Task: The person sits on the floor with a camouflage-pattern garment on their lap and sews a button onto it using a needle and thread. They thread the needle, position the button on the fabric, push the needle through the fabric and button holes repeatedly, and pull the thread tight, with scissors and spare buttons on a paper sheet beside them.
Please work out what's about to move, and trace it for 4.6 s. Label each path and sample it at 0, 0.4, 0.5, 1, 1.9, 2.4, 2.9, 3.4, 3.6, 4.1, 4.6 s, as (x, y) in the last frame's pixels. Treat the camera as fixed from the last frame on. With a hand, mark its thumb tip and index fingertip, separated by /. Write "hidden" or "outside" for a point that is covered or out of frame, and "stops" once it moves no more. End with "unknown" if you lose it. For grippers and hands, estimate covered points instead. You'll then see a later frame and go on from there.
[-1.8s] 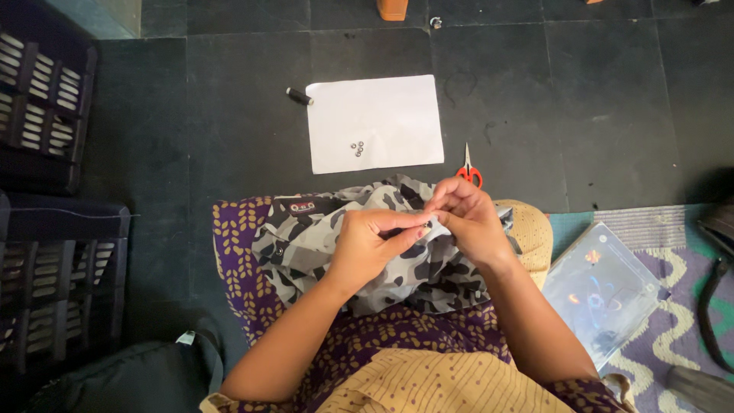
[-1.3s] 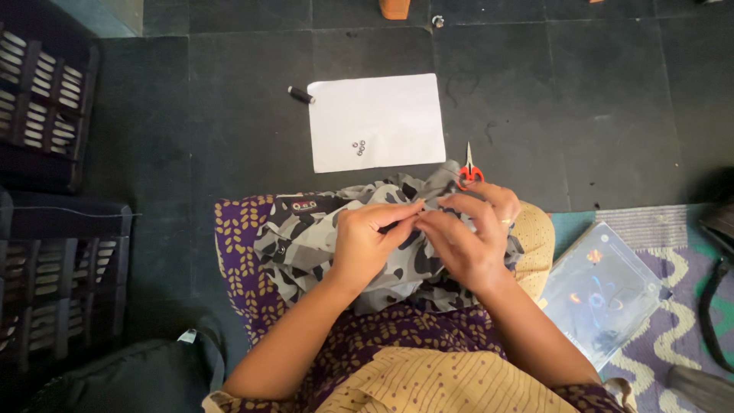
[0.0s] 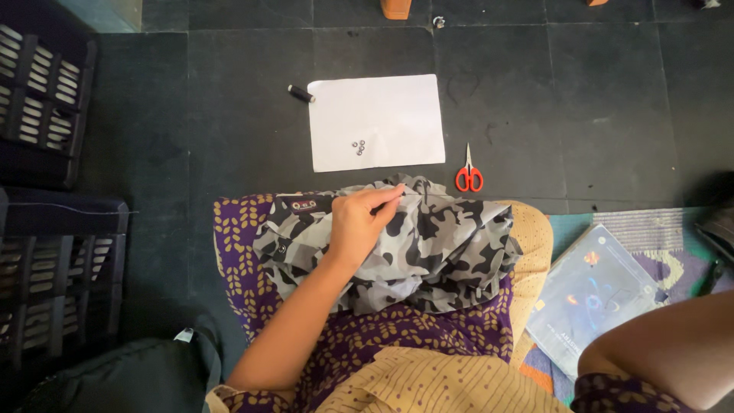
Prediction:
sewing needle with black thread: hidden hidden (413, 226) (410, 214) hidden hidden hidden hidden hidden (406, 199) (543, 53)
left hand: (396, 199)/(399, 183) (403, 209)/(407, 191) (403, 211)/(409, 190) (405, 215)/(411, 192) (403, 217)/(417, 206) (400, 217)/(414, 204) (409, 218)/(417, 207) (406, 227)/(412, 211) (408, 228)/(413, 212) (408, 227)/(412, 213) (411, 234)/(414, 219)
right hand: (635, 219)/(648, 212) (483, 234)/(474, 228) (434, 235)/(423, 230) (418, 225)/(411, 226) (417, 223)/(414, 225) (417, 232)/(416, 223) (412, 219)/(430, 210) (423, 200)/(419, 193) (413, 209)/(404, 216) (415, 190)/(409, 191) (538, 63)/(540, 63)

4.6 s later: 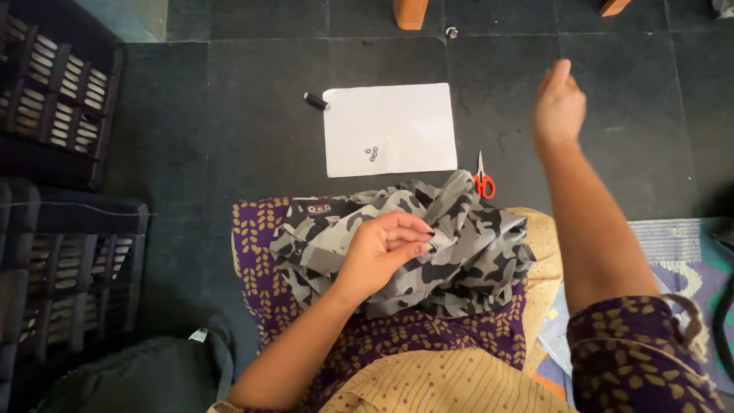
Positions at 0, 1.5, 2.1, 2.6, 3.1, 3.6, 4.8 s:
small dark button: hidden (437, 264) (448, 286) (445, 277) (442, 269) (446, 273) (441, 268)
sewing needle with black thread: (559, 64) hidden hidden (419, 35) hidden hidden hidden
left hand: (421, 246)/(424, 231) (435, 270)/(442, 256) (443, 293)/(452, 279) (437, 281)/(445, 269) (436, 273)/(442, 261) (440, 278)/(446, 266) (436, 273)/(444, 262)
right hand: (553, 75)/(555, 75) (444, 208)/(440, 210) (533, 1)/(541, 0) (421, 45)/(417, 42) (440, 240)/(434, 241) (439, 233)/(437, 235) (450, 238)/(443, 240)

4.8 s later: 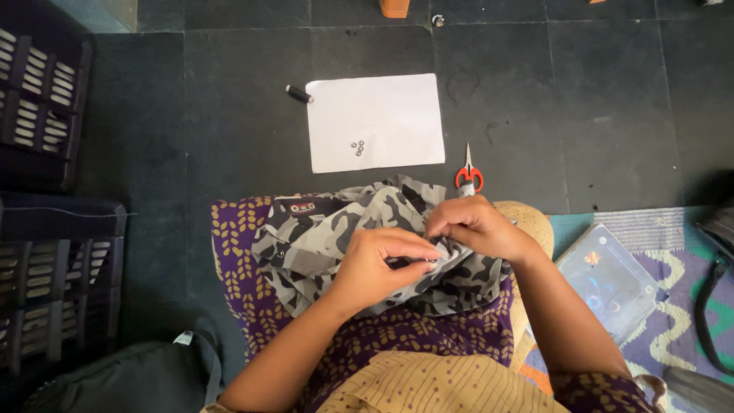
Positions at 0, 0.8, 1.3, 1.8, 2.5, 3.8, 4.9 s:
small dark button: (431, 260) (430, 250) (428, 248) (428, 246) (427, 245) (421, 238) (410, 218)
left hand: (427, 265)/(434, 254) (424, 259)/(429, 242) (421, 258)/(427, 241) (421, 255)/(427, 238) (421, 254)/(427, 236) (419, 248)/(423, 231) (408, 224)/(409, 208)
right hand: (440, 230)/(433, 231) (438, 242)/(431, 245) (451, 239)/(437, 239) (455, 239)/(437, 237) (453, 238)/(436, 235) (453, 221)/(444, 203) (479, 264)/(473, 259)

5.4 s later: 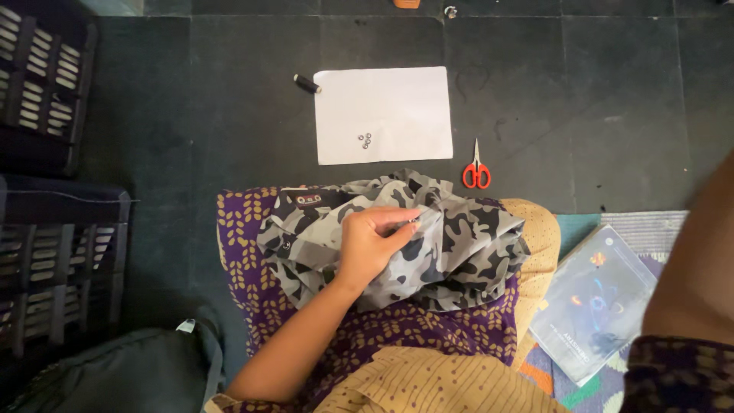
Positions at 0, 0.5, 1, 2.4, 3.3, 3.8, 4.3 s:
small dark button: (414, 220) (410, 216) (414, 217) hidden hidden hidden (442, 247)
sewing needle with black thread: hidden hidden (412, 243) hidden (427, 215) hidden hidden
left hand: (413, 226)/(414, 211) (409, 222)/(411, 205) (411, 225)/(417, 205) (416, 232)/(430, 216) (422, 238)/(420, 187) (431, 249)/(428, 196) (432, 253)/(440, 221)

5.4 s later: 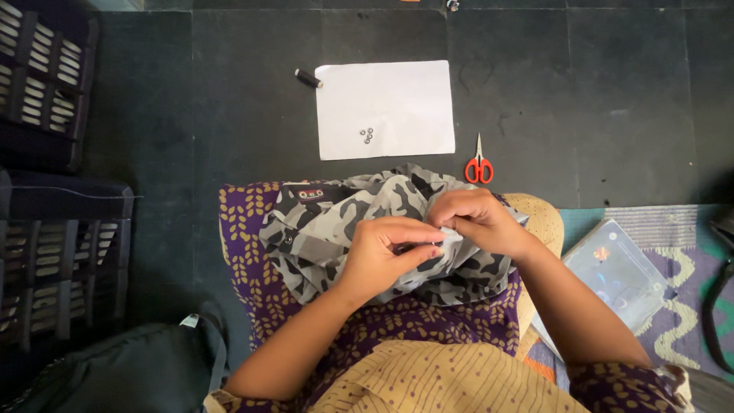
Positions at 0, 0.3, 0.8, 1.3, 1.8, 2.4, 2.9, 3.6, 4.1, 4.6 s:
small dark button: (439, 243) (438, 242) (438, 240) (436, 235) (431, 231) hidden hidden (407, 199) (409, 200) (413, 205)
left hand: (433, 251)/(439, 235) (432, 251)/(438, 236) (429, 247)/(437, 232) (429, 243)/(436, 227) (427, 239)/(432, 225) (425, 226)/(430, 209) (409, 206)/(409, 193) (403, 207)/(405, 187) (403, 208)/(403, 180) (406, 211)/(408, 184)
right hand: (442, 223)/(441, 227) (441, 225)/(441, 229) (445, 227)/(438, 230) (445, 229)/(437, 228) (448, 231)/(445, 211) (440, 238)/(445, 243) outside (568, 273)/(544, 274) (421, 232)/(415, 231) (420, 228)/(415, 229)

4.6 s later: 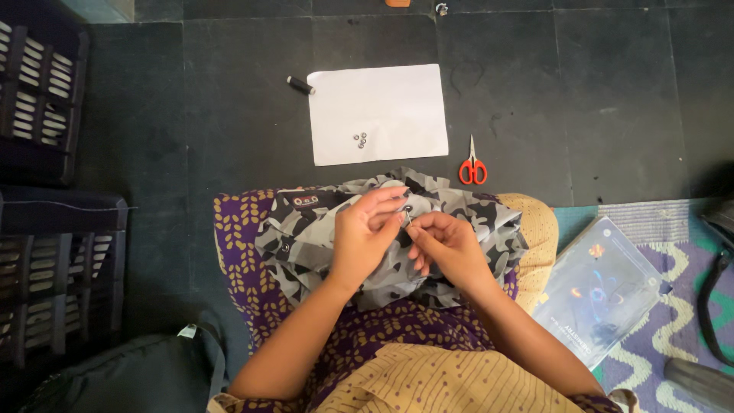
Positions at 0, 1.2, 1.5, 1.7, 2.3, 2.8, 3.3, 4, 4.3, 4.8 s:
small dark button: (407, 209) hidden hidden hidden (430, 234) (428, 231) (430, 233) (432, 235) (431, 237) (432, 242)
sewing needle with black thread: (408, 218) (422, 156) (425, 142) hidden hidden hidden hidden hidden hidden hidden
left hand: (401, 215)/(402, 188) (414, 222)/(412, 174) (421, 229)/(413, 175) (423, 232)/(415, 177) (420, 237)/(427, 217) (423, 240)/(428, 223) (424, 239)/(427, 223) (425, 243)/(430, 227) stops
right hand: (415, 231)/(410, 232) (424, 199)/(419, 205) (431, 122)/(425, 132) (464, 69)/(459, 72) (504, 61)/(511, 64) (415, 199)/(411, 198) (432, 217)/(428, 220) (434, 218)/(433, 222) (435, 215)/(432, 220) (433, 200)/(430, 202)

